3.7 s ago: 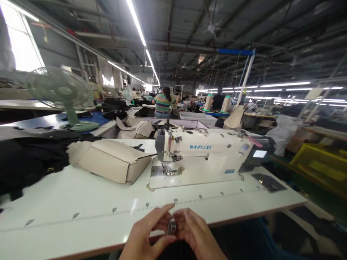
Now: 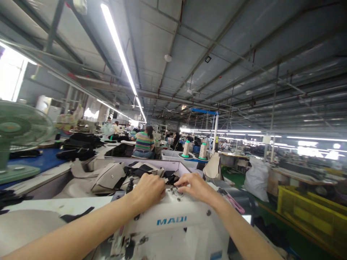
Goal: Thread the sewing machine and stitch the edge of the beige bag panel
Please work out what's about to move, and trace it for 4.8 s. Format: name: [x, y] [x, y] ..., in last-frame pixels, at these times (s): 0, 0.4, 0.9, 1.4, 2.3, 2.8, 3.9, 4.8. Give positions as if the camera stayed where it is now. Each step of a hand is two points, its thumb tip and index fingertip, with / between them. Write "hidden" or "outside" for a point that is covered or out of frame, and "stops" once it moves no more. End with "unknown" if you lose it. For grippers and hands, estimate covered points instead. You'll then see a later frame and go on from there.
left hand: [163, 189]/[158, 192] [164, 184]/[161, 187] [161, 192]/[173, 193] [159, 195]/[171, 195] [161, 196]/[171, 197] [161, 195]/[168, 198] [162, 194]/[171, 195] [163, 190]/[168, 194]
right hand: [179, 191]/[174, 187] [178, 194]/[171, 192] [182, 182]/[180, 184] [183, 190]/[180, 190] [181, 189]/[179, 186] unknown

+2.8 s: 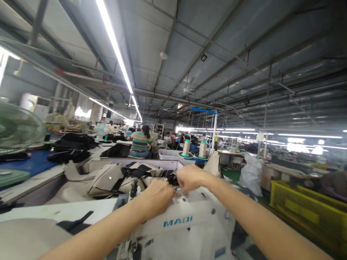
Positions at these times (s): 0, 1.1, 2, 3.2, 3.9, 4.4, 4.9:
left hand: [164, 196]/[172, 198] [166, 195]/[174, 195] [167, 191]/[172, 195] [169, 192]/[175, 195] [168, 193]/[174, 197] [168, 193]/[174, 195] [171, 193]/[174, 195]

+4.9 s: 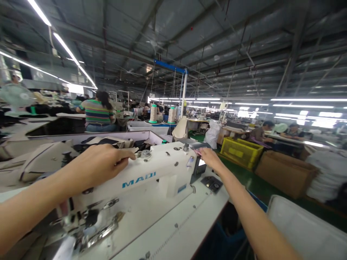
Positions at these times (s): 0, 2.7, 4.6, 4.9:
pink thread snips: [196, 152] [194, 152] [186, 143] [185, 139]
right hand: [195, 150]/[198, 157] [193, 153]/[199, 154] [180, 144]/[189, 144] [182, 147]/[190, 146]

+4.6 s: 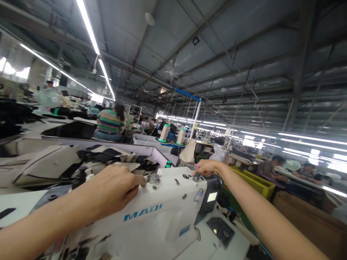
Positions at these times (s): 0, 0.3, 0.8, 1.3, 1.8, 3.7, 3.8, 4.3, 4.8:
pink thread snips: [196, 171] [196, 167] [202, 168] [211, 170] [208, 168] [216, 146] [212, 147] [197, 144] [219, 86]
right hand: [190, 172]/[200, 173] [192, 175]/[201, 176] [195, 174]/[205, 178] [205, 174]/[205, 181] [201, 170]/[201, 174] [212, 144]/[211, 146] [211, 147]/[211, 149] [193, 147]/[194, 151] [214, 86]/[211, 95]

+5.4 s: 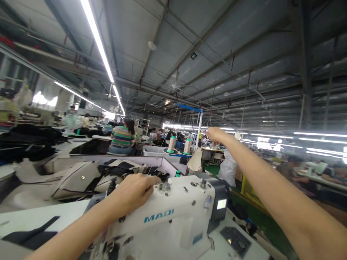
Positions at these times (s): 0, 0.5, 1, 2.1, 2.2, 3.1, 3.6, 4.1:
pink thread snips: [208, 134] [173, 195] [197, 192] [195, 179] [195, 177] hidden outside outside
left hand: [151, 184]/[160, 182] [158, 192]/[157, 194] [156, 186]/[153, 193] [157, 183]/[152, 190] [155, 176]/[152, 180] unknown
right hand: [204, 134]/[207, 136] [171, 197]/[175, 200] [194, 196]/[193, 197] [169, 191]/[172, 195] [193, 177]/[195, 184] unknown

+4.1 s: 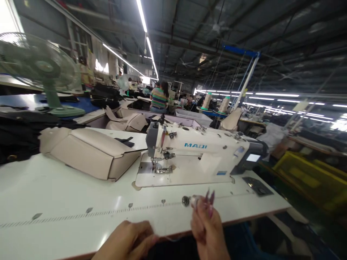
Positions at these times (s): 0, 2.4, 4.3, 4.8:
pink thread snips: [209, 202] [210, 175] [214, 179] [214, 179]
right hand: [198, 202]/[192, 207] [207, 179]/[209, 172] unknown

